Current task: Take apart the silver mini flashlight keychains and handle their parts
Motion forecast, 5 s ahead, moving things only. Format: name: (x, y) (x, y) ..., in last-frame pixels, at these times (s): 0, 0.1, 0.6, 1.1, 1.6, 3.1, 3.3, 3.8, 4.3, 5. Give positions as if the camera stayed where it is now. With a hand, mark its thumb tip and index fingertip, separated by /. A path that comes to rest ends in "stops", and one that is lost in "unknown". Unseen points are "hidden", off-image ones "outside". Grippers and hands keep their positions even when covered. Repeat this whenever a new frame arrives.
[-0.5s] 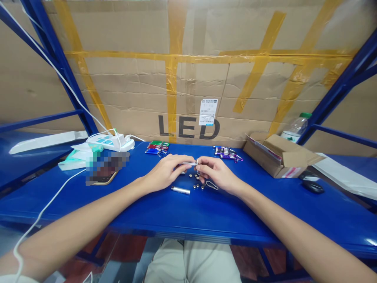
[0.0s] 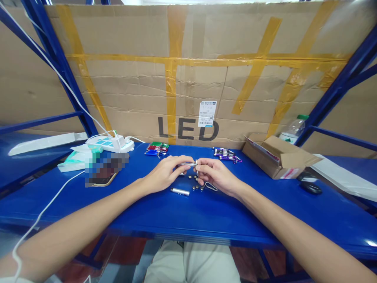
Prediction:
silver end cap with carabiner clip: (197, 164) (197, 164) (197, 165) (196, 164) (202, 158) (200, 164) (200, 164) (195, 163) stops
left hand: (189, 166)/(194, 164) (190, 166)/(194, 164) (189, 168)/(195, 164) (189, 167)/(194, 164) (188, 166)/(192, 165) (184, 161)/(186, 160) (185, 161)/(186, 162) (188, 164)/(189, 165) stops
right hand: (193, 167)/(196, 171) (193, 167)/(197, 170) (195, 168)/(198, 171) (194, 166)/(195, 170) (200, 160)/(201, 164) (204, 165)/(199, 165) (204, 167)/(197, 166) (195, 165)/(195, 167) (197, 162)/(199, 167) (195, 163)/(197, 169)

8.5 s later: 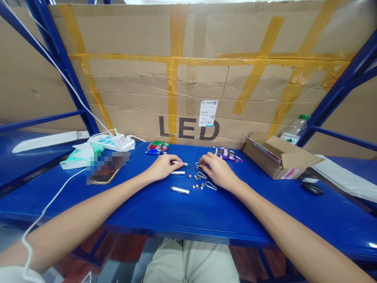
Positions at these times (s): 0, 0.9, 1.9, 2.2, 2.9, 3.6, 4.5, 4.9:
left hand: (185, 163)/(184, 165) (182, 165)/(181, 165) (179, 161)/(180, 163) (185, 162)/(185, 164) (192, 202)/(189, 190) (191, 189)/(188, 188) (182, 185)/(181, 188) (187, 191)/(183, 189)
right hand: (202, 164)/(200, 166) (202, 165)/(200, 166) (203, 163)/(201, 165) (204, 163)/(201, 165) (203, 163)/(201, 165) (205, 164)/(204, 167) (207, 167)/(202, 165) (201, 179)/(198, 176)

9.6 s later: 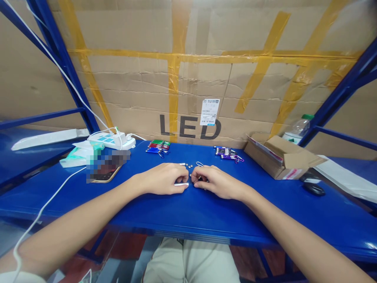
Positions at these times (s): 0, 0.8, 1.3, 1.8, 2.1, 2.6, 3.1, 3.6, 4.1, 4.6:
right hand: (194, 185)/(195, 184) (197, 184)/(193, 184) (196, 182)/(193, 184) (196, 180)/(193, 184) (195, 182)/(193, 184) (194, 183)/(194, 185) (193, 184)/(195, 186) (195, 184)/(198, 184) (204, 188)/(199, 187) (207, 186)/(200, 184)

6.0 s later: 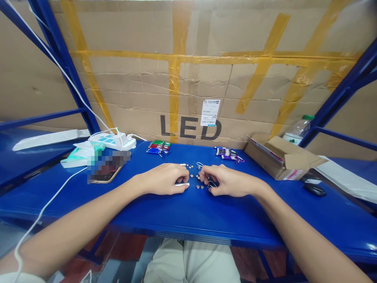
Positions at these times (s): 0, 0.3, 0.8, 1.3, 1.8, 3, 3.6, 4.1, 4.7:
silver mini flashlight body: (181, 185) (182, 184) (181, 184) (181, 184) (182, 184) (181, 184) (185, 171) (189, 174) (190, 181)
left hand: (188, 185)/(182, 185) (188, 185)/(182, 185) (188, 185)/(183, 185) (187, 185)/(182, 185) (187, 185)/(183, 185) (188, 185)/(183, 185) (192, 174)/(191, 171) (195, 170)/(196, 164) (197, 182)/(191, 175)
right hand: (214, 189)/(204, 184) (212, 187)/(205, 184) (217, 191)/(208, 184) (213, 188)/(206, 185) (210, 184)/(203, 180) (209, 190)/(205, 185) (204, 174)/(202, 174) (202, 185)/(198, 180) (202, 187)/(200, 185)

